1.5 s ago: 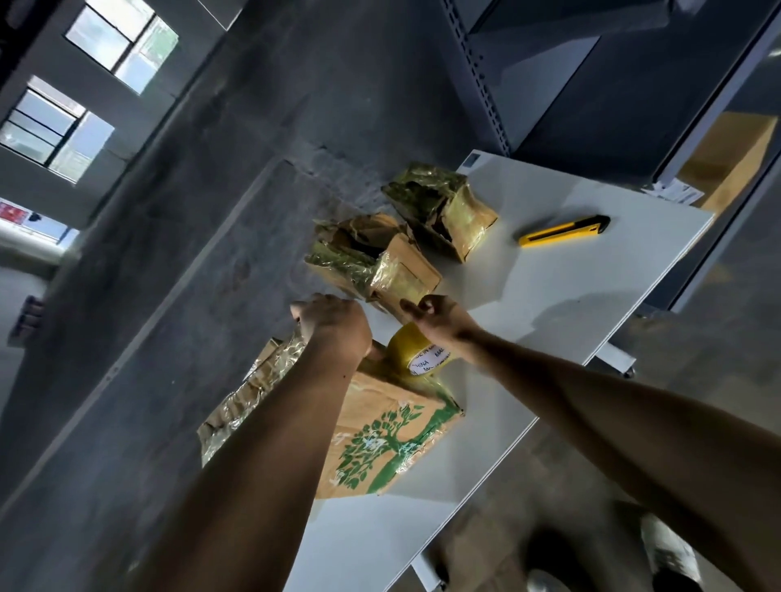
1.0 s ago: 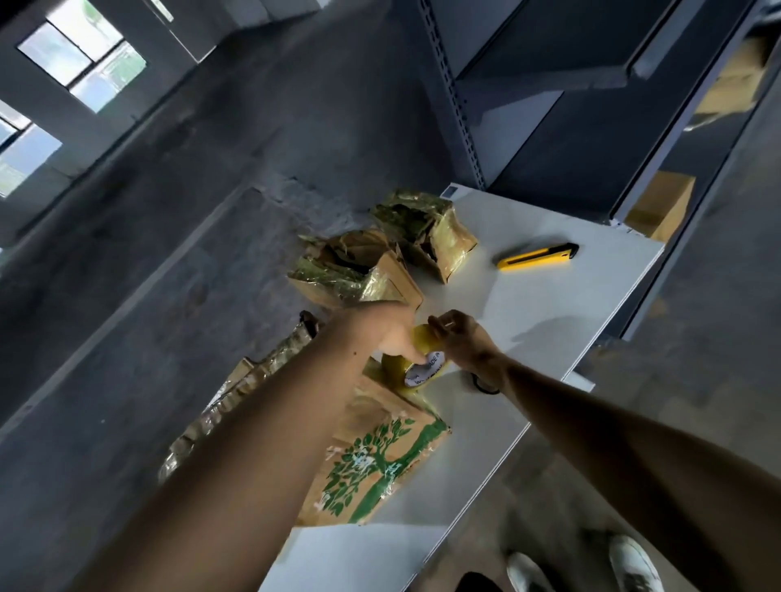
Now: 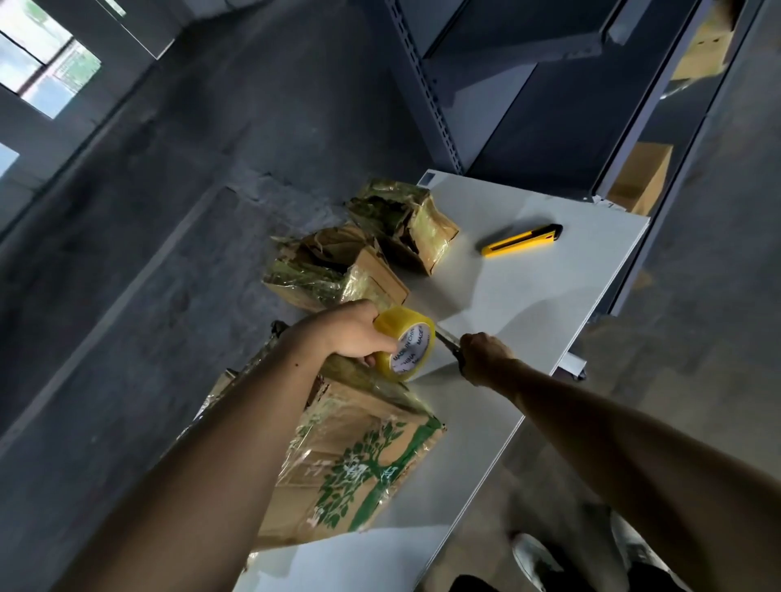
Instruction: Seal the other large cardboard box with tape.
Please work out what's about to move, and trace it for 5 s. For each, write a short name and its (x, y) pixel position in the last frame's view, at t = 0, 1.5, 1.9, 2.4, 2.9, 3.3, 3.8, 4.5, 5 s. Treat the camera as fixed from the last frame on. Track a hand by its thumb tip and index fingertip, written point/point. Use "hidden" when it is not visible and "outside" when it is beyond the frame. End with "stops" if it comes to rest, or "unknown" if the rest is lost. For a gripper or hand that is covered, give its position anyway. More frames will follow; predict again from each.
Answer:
yellow tape roll: (404, 344) (403, 334) (405, 334) (422, 298) (411, 309) (397, 281) (340, 263) (342, 266) (256, 270)
black-handled scissors: (455, 349) (448, 400) (421, 391) (421, 393) (463, 359) stops
left hand: (397, 348)/(386, 348) (399, 338)/(385, 335) (402, 337)/(388, 336) (415, 315)/(398, 314) (410, 325)/(394, 309) (396, 308)/(374, 282) (355, 294)/(322, 275) (336, 287)/(318, 252) (190, 276)/(176, 262)
right hand: (464, 356)/(466, 350) (459, 412)/(452, 413) (419, 400)/(419, 414) (401, 418)/(420, 411) (466, 372)/(477, 363) (392, 358)/(409, 383) (348, 373)/(379, 359) (334, 299)/(370, 225) (294, 289)/(279, 234)

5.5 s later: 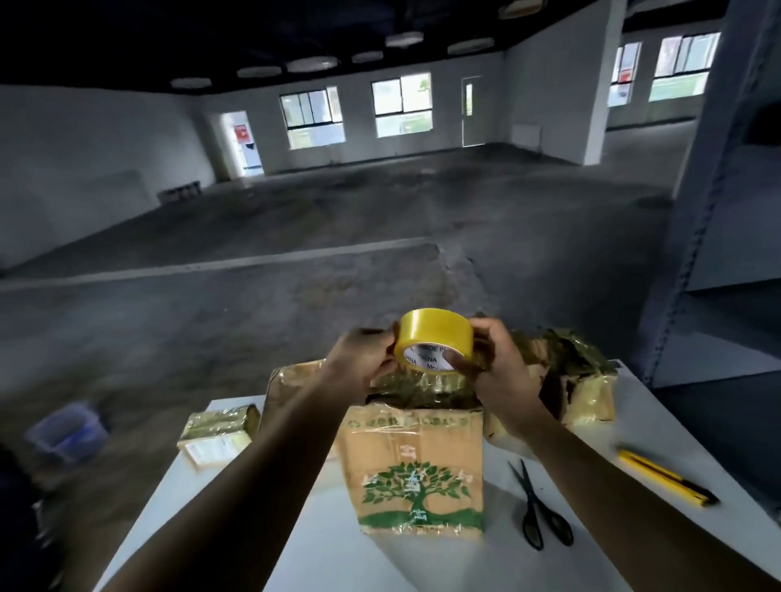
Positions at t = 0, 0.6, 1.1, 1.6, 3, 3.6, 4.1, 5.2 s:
yellow tape roll: (433, 341) (380, 337) (373, 345) (392, 340) (399, 365) (428, 364) (436, 362) (511, 352)
left hand: (399, 322)/(403, 345) (354, 311)/(352, 337) (352, 319)/(354, 334) (370, 323)/(372, 328) (386, 338)/(396, 338) (386, 302)/(393, 305) (397, 295)/(404, 288) (401, 384)/(457, 362)
right hand: (442, 355)/(459, 331) (375, 359)/(394, 332) (359, 368)/(374, 343) (397, 365)/(396, 337) (383, 361)/(396, 357) (410, 331)/(426, 311) (431, 315)/(426, 317) (524, 315)/(520, 313)

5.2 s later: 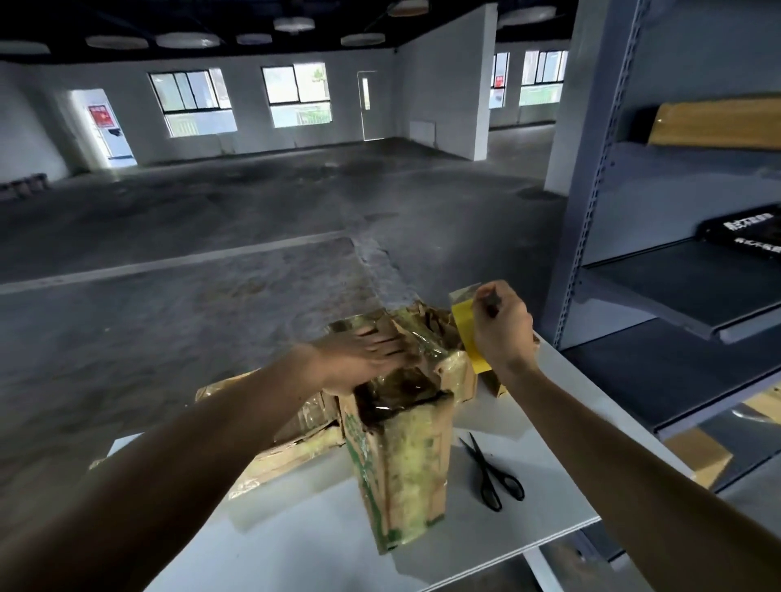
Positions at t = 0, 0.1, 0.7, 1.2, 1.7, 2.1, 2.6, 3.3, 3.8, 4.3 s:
yellow tape roll: (472, 334) (464, 337) (402, 346) (361, 344) (357, 354) (354, 377) (367, 383) (343, 375) (359, 369) (438, 411)
large cardboard box with green tree print: (393, 439) (388, 439) (354, 441) (351, 454) (351, 454) (351, 454) (351, 454) (353, 464) (375, 462) (393, 445)
left hand: (364, 382)/(419, 351) (357, 384)/(417, 369) (340, 355)/(353, 319) (317, 283)/(321, 285) (237, 362)/(237, 379) (289, 431)/(291, 438) (339, 454)/(342, 459) (369, 406)/(327, 374) (396, 405)/(304, 386) (413, 424)/(354, 363)
right hand: (481, 297)/(477, 296) (473, 301)/(468, 301) (393, 305)/(395, 310) (339, 312)/(345, 289) (324, 312)/(368, 331) (321, 327)/(344, 347) (354, 332)/(358, 340) (358, 326)/(364, 350) (350, 310)/(366, 322) (416, 368)/(440, 401)

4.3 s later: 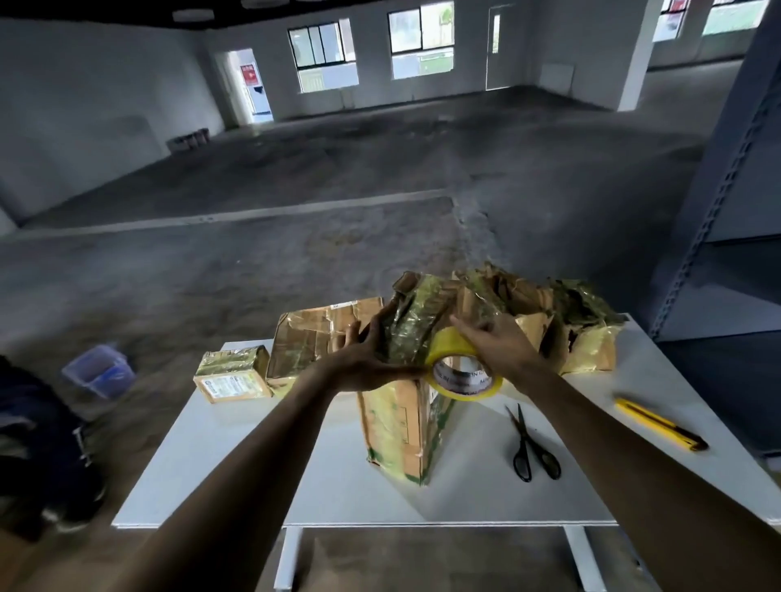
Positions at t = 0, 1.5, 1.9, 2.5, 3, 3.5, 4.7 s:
yellow tape roll: (463, 364) (368, 394) (430, 408) (466, 422) (459, 422) (485, 411) (523, 444)
large cardboard box with green tree print: (412, 385) (396, 411) (400, 424) (399, 434) (394, 436) (395, 437) (401, 429)
left hand: (429, 367)/(391, 305) (338, 398)/(347, 412) (325, 419)/(336, 430) (354, 428)/(343, 390) (426, 403)/(409, 382) (431, 405)/(420, 383) (472, 470)/(487, 415)
right hand: (447, 318)/(468, 355) (375, 359)/(374, 368) (405, 370)/(436, 390) (439, 391)/(475, 406) (458, 377)/(477, 416) (473, 371)/(499, 398) (540, 405)/(538, 439)

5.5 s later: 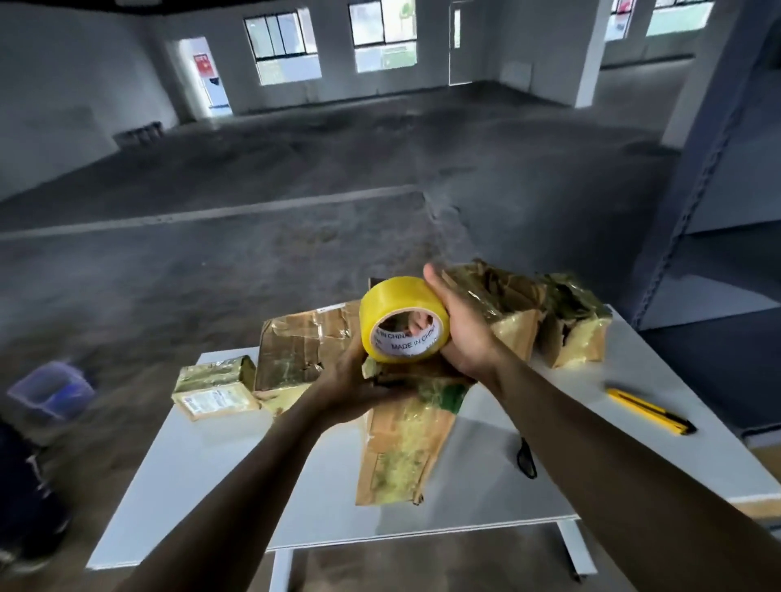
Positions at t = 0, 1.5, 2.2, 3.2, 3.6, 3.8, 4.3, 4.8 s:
yellow tape roll: (404, 320) (402, 342) (434, 411) (391, 464) (375, 484) (373, 489) (460, 457) (459, 454)
large cardboard box with green tree print: (409, 409) (364, 401) (370, 402) (410, 458) (421, 462) (418, 462) (415, 454) (410, 452)
left hand: (413, 385)/(395, 339) (385, 361)/(380, 332) (420, 352)/(367, 308) (336, 445)/(325, 421) (339, 460)/(340, 437) (337, 457)/(337, 438) (330, 468)/(329, 426) (389, 438)/(371, 417)
right hand: (409, 270)/(400, 297) (415, 283)/(404, 297) (445, 362)/(467, 402) (371, 414)/(405, 452) (346, 441)/(385, 473) (350, 447)/(392, 480) (426, 414)/(463, 438) (441, 408)/(474, 436)

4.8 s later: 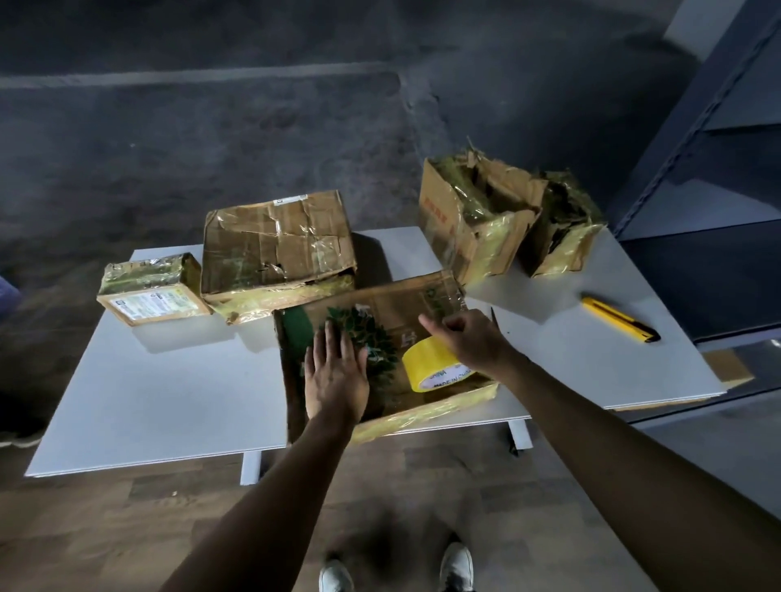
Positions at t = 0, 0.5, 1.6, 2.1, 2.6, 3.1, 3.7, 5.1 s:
yellow tape roll: (437, 364) (433, 356) (458, 345) (453, 355) (457, 352) (459, 345) (453, 350) (458, 311)
black-handled scissors: (495, 322) (495, 322) (495, 322) (501, 340) (500, 342) (515, 321) (512, 337) (513, 405)
left hand: (361, 347)/(340, 325) (396, 339)/(378, 307) (433, 293)/(429, 303) (497, 309)/(459, 329) (507, 294)/(472, 324) (485, 345)/(458, 332) (450, 371)/(449, 345) (451, 329)/(443, 302)
right hand: (422, 318)/(456, 347) (426, 314)/(449, 347) (497, 289)/(493, 308) (510, 357)/(516, 353) (515, 362)/(517, 347) (503, 325)/(510, 342) (499, 367)/(507, 347) (494, 419)/(523, 431)

